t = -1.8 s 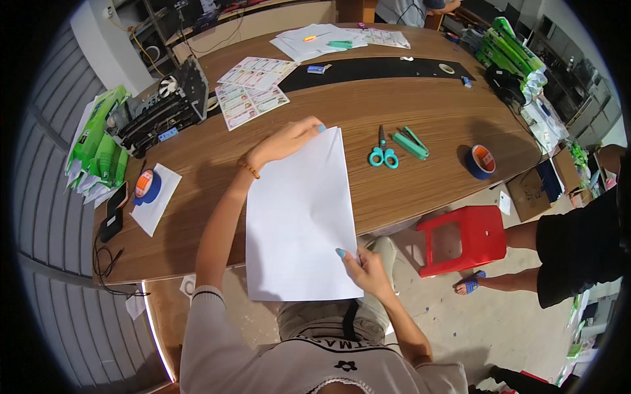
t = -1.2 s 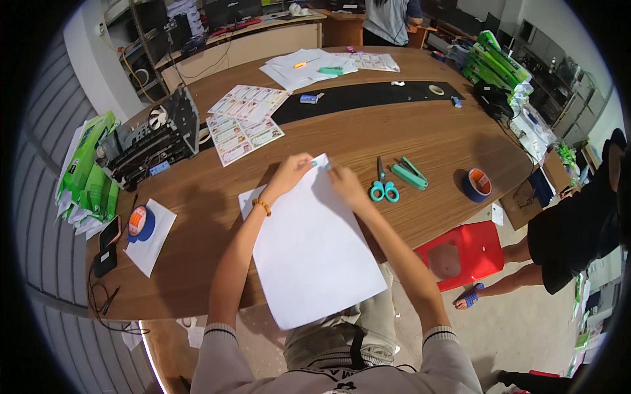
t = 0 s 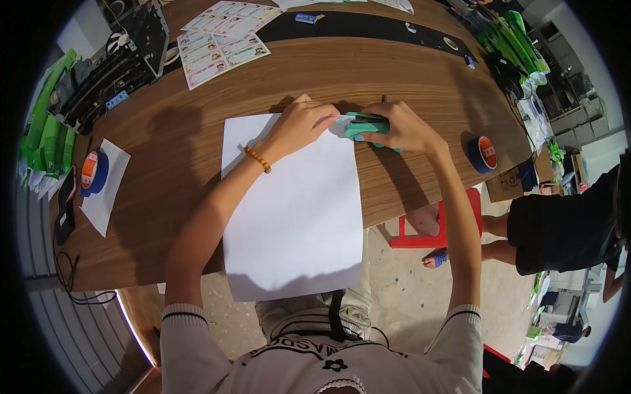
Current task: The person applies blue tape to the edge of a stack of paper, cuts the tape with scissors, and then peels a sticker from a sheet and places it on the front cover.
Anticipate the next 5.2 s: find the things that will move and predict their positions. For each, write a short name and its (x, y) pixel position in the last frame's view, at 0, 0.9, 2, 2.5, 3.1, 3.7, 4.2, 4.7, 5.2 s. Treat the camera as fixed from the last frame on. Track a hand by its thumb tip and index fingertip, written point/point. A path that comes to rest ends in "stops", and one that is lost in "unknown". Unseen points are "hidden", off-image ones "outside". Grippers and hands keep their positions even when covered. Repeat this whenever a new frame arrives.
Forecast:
stack of white paper: (293, 202) (293, 202) (302, 187) (298, 187) (297, 199) (297, 199) (286, 182) (275, 219) (277, 231)
teal stapler: (370, 126) (365, 124) (392, 181) (383, 179) (381, 176) (428, 185) (367, 276) (358, 285) (348, 286)
left hand: (333, 121)/(336, 117) (335, 122)/(336, 111) (351, 87)/(350, 82) (354, 92)/(346, 87) (366, 171)/(361, 158) (344, 303)/(346, 284) (323, 259)/(334, 270) (306, 279)/(314, 280) (309, 279)/(314, 292)
right hand: (366, 137)/(364, 117) (360, 131)/(360, 112) (390, 184)/(377, 184) (378, 183)/(370, 176) (372, 178)/(368, 176) (429, 181)/(420, 183) (373, 274)/(367, 269) (365, 285)/(349, 282) (352, 285)/(333, 283)

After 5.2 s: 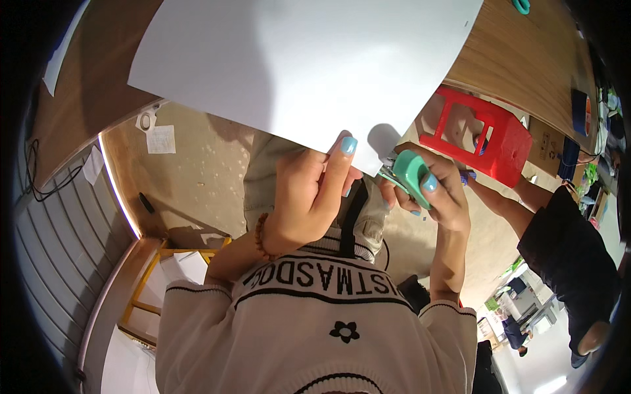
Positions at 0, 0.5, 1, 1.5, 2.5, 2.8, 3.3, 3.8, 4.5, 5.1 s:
stack of white paper: (311, 37) (308, 44) (309, 29) outside outside outside outside outside outside outside
teal stapler: (410, 177) (400, 172) (390, 170) (553, 66) (561, 56) stops
roll of blue tape: hidden hidden hidden hidden hidden hidden hidden hidden (556, 65) (415, 229)
left hand: (349, 141)/(347, 168) (357, 154)/(359, 141) (382, 175)/(374, 160) (340, 128)/(380, 108) (269, 6)/(316, 21) (95, 46)/(110, 38) unknown
right hand: (427, 180)/(383, 162) (405, 177)/(385, 172) (396, 177)/(377, 177) (552, 68)/(565, 65) (349, 28)/outside (439, 38)/outside (428, 36)/outside (456, 41)/outside (459, 30)/(514, 48) (333, 241)/(417, 207)

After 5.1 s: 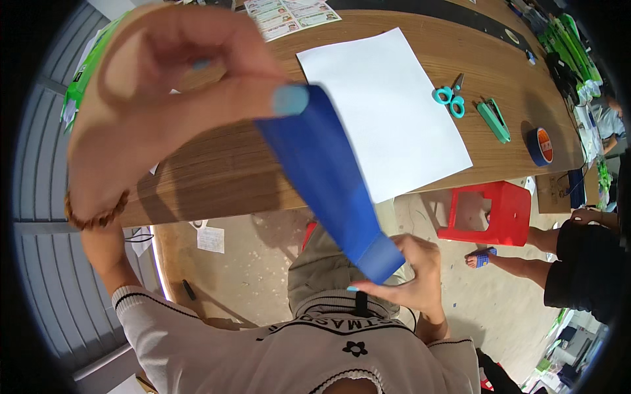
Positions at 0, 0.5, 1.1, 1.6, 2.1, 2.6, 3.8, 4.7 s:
roll of blue tape: (381, 260) (359, 267) (370, 264) (380, 257) (374, 268) (375, 276) (388, 259) (387, 257)
left hand: (272, 127)/(254, 113) (225, 182)/(197, 160) (260, 46)/(271, 35) (176, 78)/(190, 53) (235, 29)/(237, 25) (279, 51)/(277, 49) (287, 53)/(282, 52) (285, 56)/(282, 55)
right hand: (352, 280)/(390, 258) (348, 292)/(371, 270) (360, 298)/(371, 281) (373, 263)/(373, 268) (356, 298)/(366, 268) (376, 281)/(359, 283) (387, 269)/(368, 272) (382, 268)/(368, 272)

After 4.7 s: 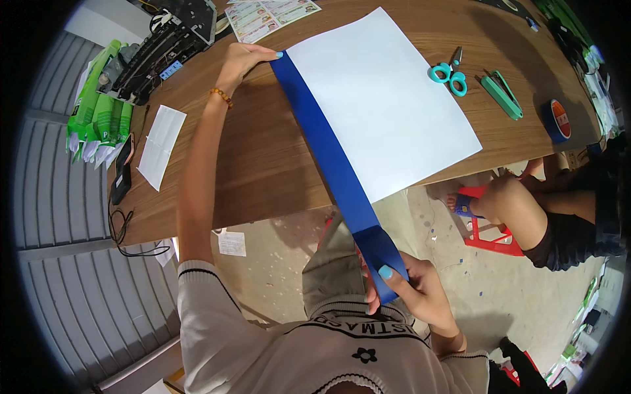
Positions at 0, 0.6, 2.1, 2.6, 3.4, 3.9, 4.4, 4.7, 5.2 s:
roll of blue tape: (382, 264) (376, 255) (387, 259) (363, 274) (311, 261) (301, 273) (306, 289) (303, 290) (296, 288)
teal-handled scissors: (451, 73) (451, 73) (451, 73) (451, 73) (459, 78) (411, 237) (370, 259) (356, 256) (334, 250)
left hand: (275, 55)/(272, 55) (273, 55)/(268, 53) (286, 41)/(280, 15) (348, 301)/(342, 267) (299, 280)/(316, 260) (293, 284)/(317, 274) (300, 294)/(324, 289) (298, 294)/(323, 288) (288, 294)/(316, 289)
right hand: (383, 272)/(371, 275) (375, 259)/(367, 263) (389, 268)/(379, 272) (368, 283)/(355, 274) (469, 88)/(475, 80) (421, 240)/(403, 217) (393, 268)/(390, 256) (385, 257)/(376, 246) (360, 257)/(358, 244)

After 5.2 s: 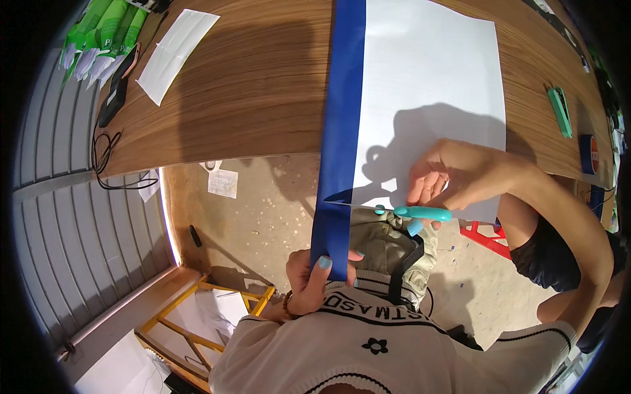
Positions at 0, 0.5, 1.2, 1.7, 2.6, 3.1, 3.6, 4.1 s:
stack of white paper: (424, 103) (424, 103) (424, 103) (424, 103) (425, 67) (430, 95) (415, 113) (403, 123)
roll of blue tape: (330, 251) (328, 251) (319, 260) (185, 43) (201, 40) stops
teal-handled scissors: (399, 211) (393, 211) (385, 210) (517, 62) (540, 75) stops
left hand: (322, 258)/(352, 254) (317, 255)/(351, 254) (298, 269)/(316, 261) (210, 54)/(192, 50) (334, 165)/(178, 2) (321, 8)/outside (452, 43)/(451, 23) (421, 47)/(430, 32)
right hand: (426, 225)/(418, 209) (417, 225)/(414, 207) (413, 220)/(401, 198) (531, 64)/(528, 58) (519, 206)/(522, 183) (533, 117)/(525, 106) (490, 48)/(481, 25) (491, 66)/(486, 35)

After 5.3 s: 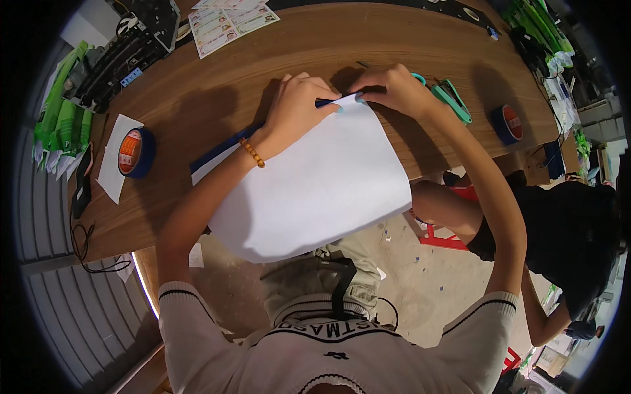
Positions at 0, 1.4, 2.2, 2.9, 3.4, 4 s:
left hand: (334, 109)/(335, 98) (279, 145)/(295, 131) (221, 178)/(227, 158) (203, 194)/(199, 171) (286, 173)/(264, 128) (245, 182)/(229, 146)
right hand: (365, 98)/(355, 90) (341, 118)/(325, 105) (311, 147)/(290, 133) (318, 140)/(296, 129) (317, 142)/(297, 129) (254, 172)/(241, 142)

